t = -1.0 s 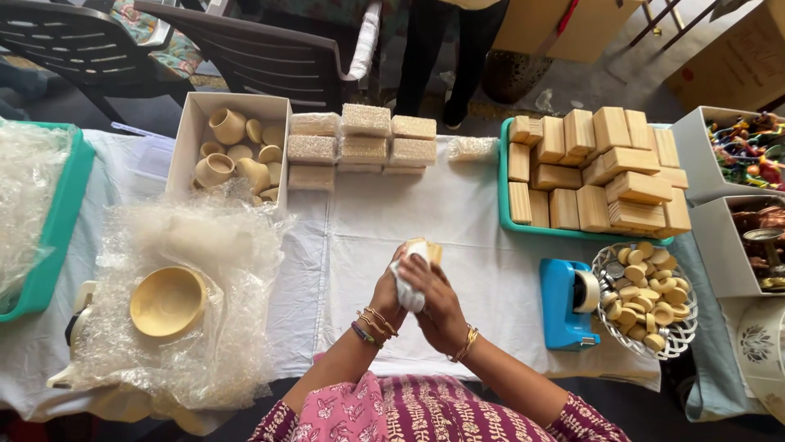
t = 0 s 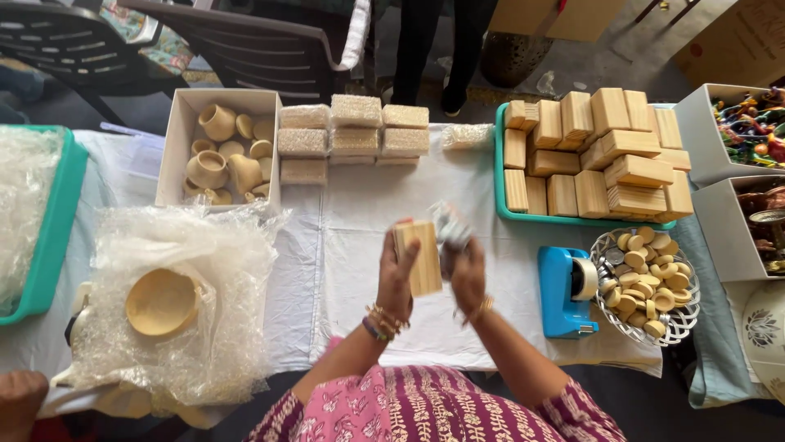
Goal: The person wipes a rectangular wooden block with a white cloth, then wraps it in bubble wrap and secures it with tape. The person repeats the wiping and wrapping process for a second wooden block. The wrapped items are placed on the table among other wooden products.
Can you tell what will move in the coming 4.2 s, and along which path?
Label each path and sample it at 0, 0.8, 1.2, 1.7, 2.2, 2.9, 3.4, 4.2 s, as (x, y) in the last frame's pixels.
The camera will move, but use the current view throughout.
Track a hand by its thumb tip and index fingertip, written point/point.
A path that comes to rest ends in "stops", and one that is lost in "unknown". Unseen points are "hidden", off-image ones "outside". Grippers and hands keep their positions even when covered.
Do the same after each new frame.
rectangular wooden block box with swivel lid: (420, 258) (404, 243) (418, 257) (418, 255) (416, 260) (416, 264) (405, 245) (436, 274)
white wiping cloth: (449, 233) (431, 251) (435, 237) (428, 254) (437, 247) (422, 239) (415, 259) (439, 221)
left hand: (413, 241)/(413, 223) (397, 229)/(402, 226) (403, 240)/(428, 245) (412, 234)/(430, 242) (394, 232)/(416, 235) (402, 243)/(425, 246) (400, 233)/(413, 229) (429, 246)/(441, 236)
right hand: (454, 244)/(447, 227) (435, 262)/(426, 241) (432, 251)/(434, 222) (439, 256)/(428, 233) (447, 265)/(449, 253) (434, 252)/(424, 244) (419, 274)/(414, 263) (444, 238)/(446, 235)

